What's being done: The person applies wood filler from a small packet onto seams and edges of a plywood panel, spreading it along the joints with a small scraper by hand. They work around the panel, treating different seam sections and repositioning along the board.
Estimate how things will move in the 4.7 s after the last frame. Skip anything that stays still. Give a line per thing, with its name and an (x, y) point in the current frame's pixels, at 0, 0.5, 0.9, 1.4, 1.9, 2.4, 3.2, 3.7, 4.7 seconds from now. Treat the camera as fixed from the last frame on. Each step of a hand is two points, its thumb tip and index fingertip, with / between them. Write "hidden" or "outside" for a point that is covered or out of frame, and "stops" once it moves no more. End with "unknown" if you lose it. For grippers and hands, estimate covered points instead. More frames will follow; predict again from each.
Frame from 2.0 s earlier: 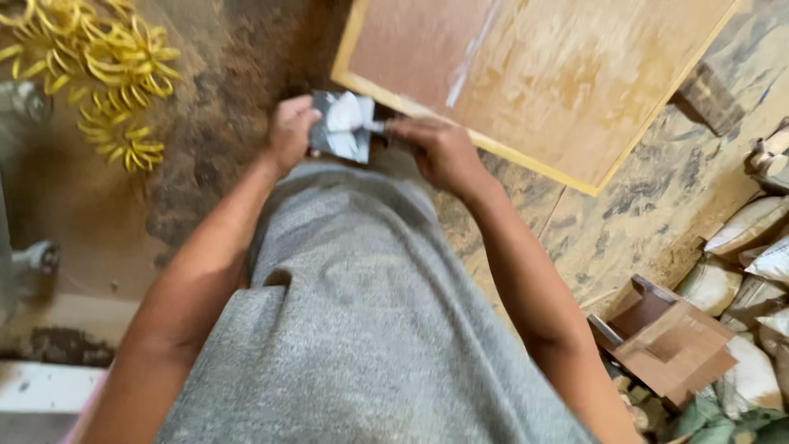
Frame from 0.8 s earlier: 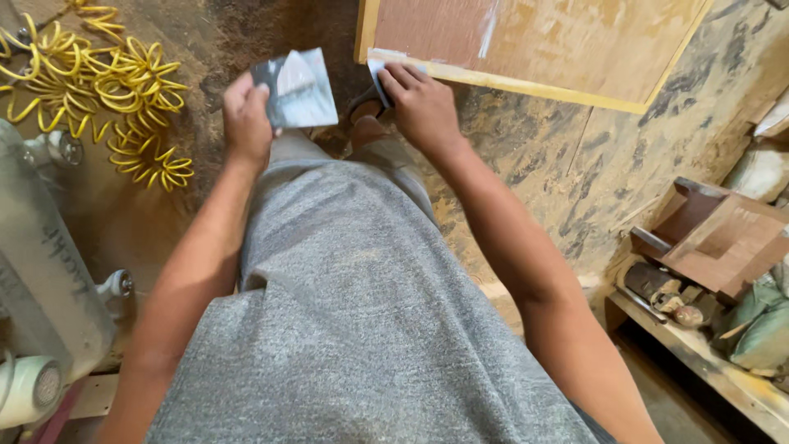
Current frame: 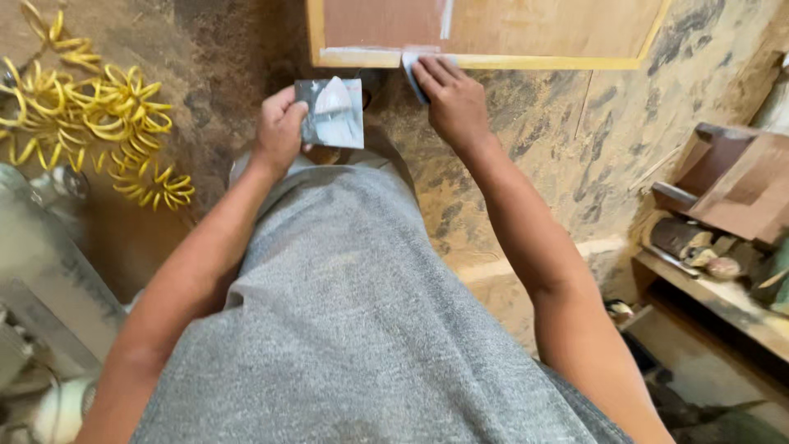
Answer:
wide scraper with white filler: (329, 113) (339, 110) (303, 106) (272, 116) (329, 106) (393, 112) (451, 113) (477, 110) (508, 67)
small black-handled scraper: (419, 74) (444, 76) (367, 63) (421, 56) (453, 76) (486, 78) (550, 75) (587, 78) (583, 76)
left hand: (304, 102)/(322, 98) (314, 100)/(330, 100) (273, 103)/(291, 98) (239, 112)/(256, 104) (302, 101)/(319, 96) (370, 106)/(386, 101) (433, 105)/(445, 104) (461, 100)/(472, 98) (485, 67)/(495, 60)
right hand: (437, 84)/(420, 64) (458, 84)/(445, 63) (383, 78)/(371, 56) (424, 65)/(412, 57) (475, 81)/(459, 66) (505, 78)/(490, 66) (567, 75)/(554, 63) (596, 76)/(590, 66) (583, 90)/(590, 61)

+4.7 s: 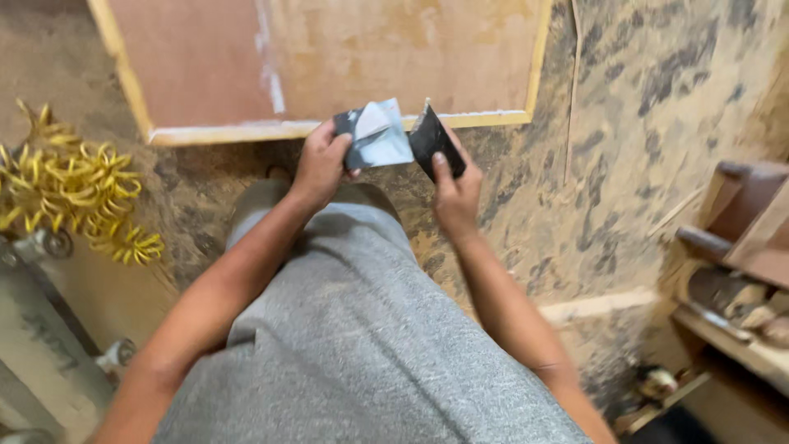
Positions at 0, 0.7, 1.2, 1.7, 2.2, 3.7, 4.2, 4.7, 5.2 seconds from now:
wide scraper with white filler: (374, 136) (331, 130) (352, 151) (346, 155) (327, 159) (216, 188) (180, 222) (210, 196) (355, 139)
small black-handled scraper: (435, 142) (483, 114) (483, 112) (425, 125) (397, 115) (212, 104) (167, 123) (227, 172) (462, 183)
left hand: (348, 138)/(359, 130) (303, 129)/(316, 118) (327, 156)/(337, 137) (321, 160)/(330, 142) (304, 166)/(312, 149) (198, 203)/(201, 186) (170, 238)/(171, 225) (193, 210)/(194, 195) (332, 137)/(342, 128)
right hand: (438, 156)/(441, 127) (505, 122)/(487, 108) (502, 123)/(479, 116) (442, 133)/(426, 122) (413, 132)/(394, 123) (243, 126)/(222, 116) (183, 127)/(162, 119) (240, 160)/(230, 156) (469, 189)/(462, 174)

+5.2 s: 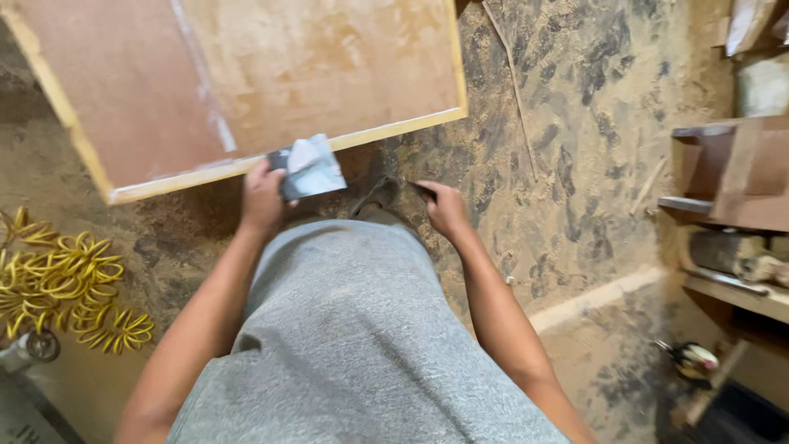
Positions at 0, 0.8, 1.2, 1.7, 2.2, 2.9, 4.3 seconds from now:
wide scraper with white filler: (306, 169) (436, 103) (408, 39) (417, 151) (464, 136) (457, 120) (459, 69)
small black-handled scraper: (419, 190) (478, 104) (478, 75) (427, 85) (430, 91) (436, 37) outside
left hand: (282, 171)/(291, 161) (421, 99)/(429, 92) (390, 48)/(386, 44) (425, 171)/(423, 165) (471, 154)/(465, 150) (456, 138)/(449, 132) (459, 88)/(453, 80)
right hand: (427, 194)/(417, 181) (490, 103)/(473, 99) (486, 61)/(467, 64) (449, 78)/(433, 88) (436, 66)/(425, 83) (464, 9)/(432, 40) outside

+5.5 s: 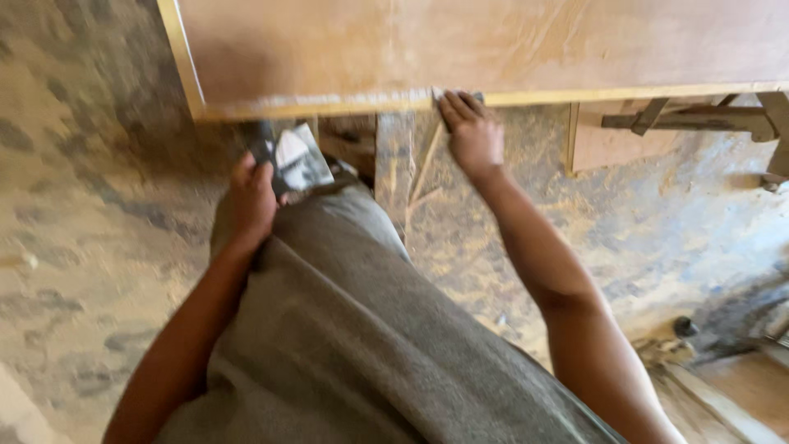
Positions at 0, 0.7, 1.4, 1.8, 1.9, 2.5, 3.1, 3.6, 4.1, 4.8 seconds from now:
wide scraper with white filler: (293, 160) (267, 150) (270, 165) (311, 166) (328, 167) (313, 165) (286, 172) (262, 164) (229, 165) (216, 166)
small black-handled scraper: (449, 106) (432, 96) (471, 97) (487, 104) (489, 110) (501, 94) (396, 117) (356, 97) (293, 102) (317, 129)
left hand: (269, 164)/(277, 162) (242, 152)/(249, 152) (246, 166)/(256, 166) (287, 166)/(294, 169) (304, 165)/(310, 169) (292, 165)/(300, 166) (264, 175)/(271, 171) (243, 166)/(249, 163) (210, 167)/(218, 170) (195, 170)/(203, 166)
right hand: (455, 110)/(440, 101) (453, 102)/(429, 98) (490, 110)/(469, 104) (503, 108)/(488, 103) (504, 111)/(487, 105) (520, 100)/(503, 89) (409, 121)/(390, 110) (375, 110)/(357, 97) (329, 108)/(305, 95) (336, 137)/(317, 115)

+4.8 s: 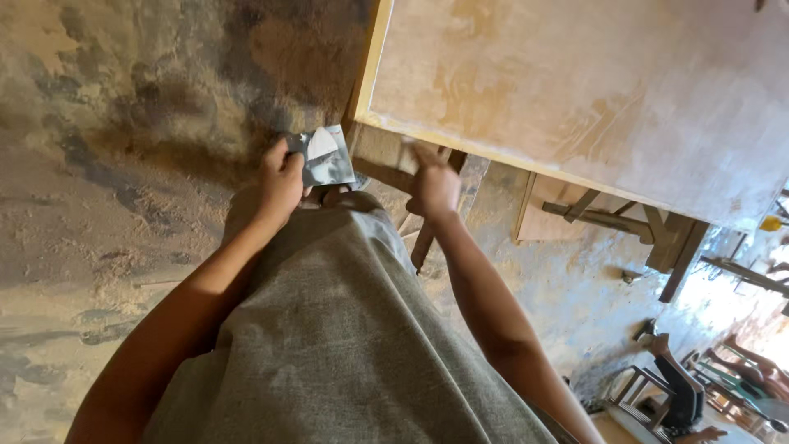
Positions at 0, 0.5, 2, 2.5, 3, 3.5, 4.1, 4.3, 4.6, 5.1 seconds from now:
wide scraper with white filler: (320, 157) (317, 159) (322, 172) (315, 175) (314, 172) (313, 172) (310, 164) (307, 162) (297, 164) (372, 164)
small black-handled scraper: (409, 152) (392, 155) (441, 172) (430, 163) (439, 160) (451, 151) (417, 149) (378, 124) (378, 153) (386, 211)
left hand: (298, 154)/(307, 154) (298, 154)/(305, 155) (305, 165)/(314, 165) (298, 167)/(309, 168) (294, 165)/(303, 166) (294, 168)/(303, 168) (292, 164)/(299, 160) (289, 161)/(296, 156) (279, 163)/(284, 156) (356, 155)/(364, 157)
right hand: (424, 163)/(414, 141) (406, 171)/(395, 150) (441, 177)/(446, 162) (404, 172)/(425, 161) (427, 179)/(436, 157) (480, 164)/(456, 150) (438, 160)/(424, 147) (401, 149)/(384, 125) (385, 163)/(377, 143) (386, 223)/(390, 201)

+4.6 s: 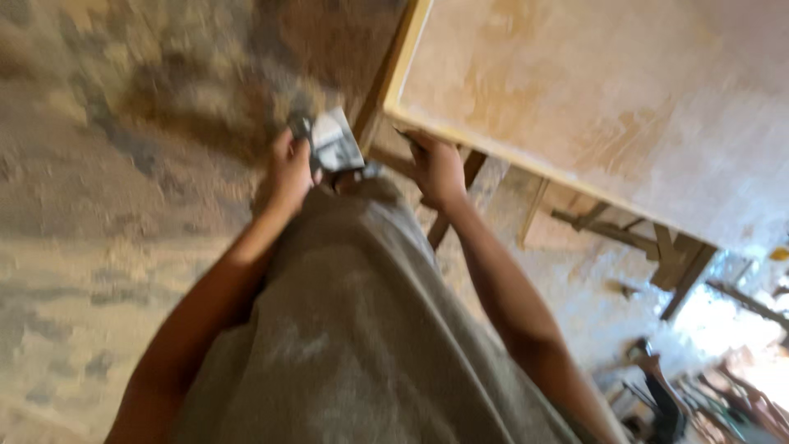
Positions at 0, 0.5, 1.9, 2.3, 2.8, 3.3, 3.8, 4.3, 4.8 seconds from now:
wide scraper with white filler: (328, 142) (405, 149) outside outside (323, 24) (336, 78) (361, 188) (353, 261) (439, 305)
small black-handled scraper: (409, 139) (412, 199) (372, 126) (351, 139) (371, 132) (321, 108) (286, 241) (265, 312) (375, 366)
left hand: (310, 139)/(316, 133) (389, 138)/(398, 141) outside outside outside/(325, 3) (343, 61)/(346, 74) (370, 166)/(371, 175) (361, 245)/(363, 254) (444, 290)/(446, 298)
right hand: (416, 150)/(410, 129) (411, 210)/(417, 188) (367, 140)/(372, 127) (342, 150)/(344, 144) (360, 144)/(371, 132) (321, 113)/(340, 114) (291, 251)/(298, 251) (276, 323)/(276, 321) (382, 370)/(387, 369)

